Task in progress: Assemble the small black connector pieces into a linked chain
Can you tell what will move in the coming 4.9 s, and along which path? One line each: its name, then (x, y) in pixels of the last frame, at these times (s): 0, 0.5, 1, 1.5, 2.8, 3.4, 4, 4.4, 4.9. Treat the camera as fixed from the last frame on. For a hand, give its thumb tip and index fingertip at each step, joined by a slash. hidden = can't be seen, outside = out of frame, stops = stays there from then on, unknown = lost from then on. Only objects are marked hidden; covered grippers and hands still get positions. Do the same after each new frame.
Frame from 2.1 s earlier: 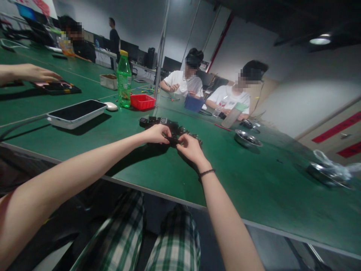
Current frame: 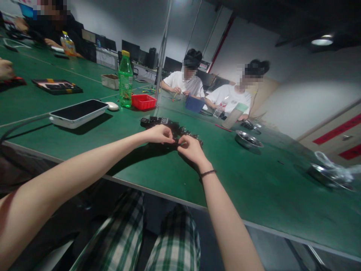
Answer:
right hand: (180, 148)/(179, 146) (179, 148)/(179, 146) (178, 145)/(178, 147) (179, 144)/(178, 146) (178, 147)/(177, 141) (179, 147)/(177, 142) (180, 147)/(177, 143) (180, 145)/(178, 142) (195, 137)/(192, 132)

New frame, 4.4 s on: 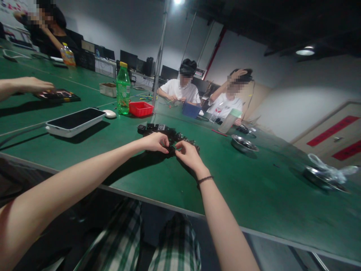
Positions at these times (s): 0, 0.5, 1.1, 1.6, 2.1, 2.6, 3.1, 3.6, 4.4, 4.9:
left hand: (168, 153)/(167, 147) (170, 151)/(170, 146) (170, 151)/(171, 148) (171, 151)/(172, 145) (169, 155)/(173, 146) (169, 154)/(172, 147) (169, 154)/(173, 147) (169, 154)/(173, 147) (170, 154)/(174, 143) (170, 154)/(174, 143)
right hand: (177, 151)/(175, 148) (191, 143)/(188, 138) (185, 149)/(183, 144) (184, 149)/(183, 144) (185, 149)/(182, 143) (184, 148)/(182, 145) (183, 148)/(180, 147) (183, 146)/(181, 147) (180, 144)/(178, 144) (179, 144)/(176, 145)

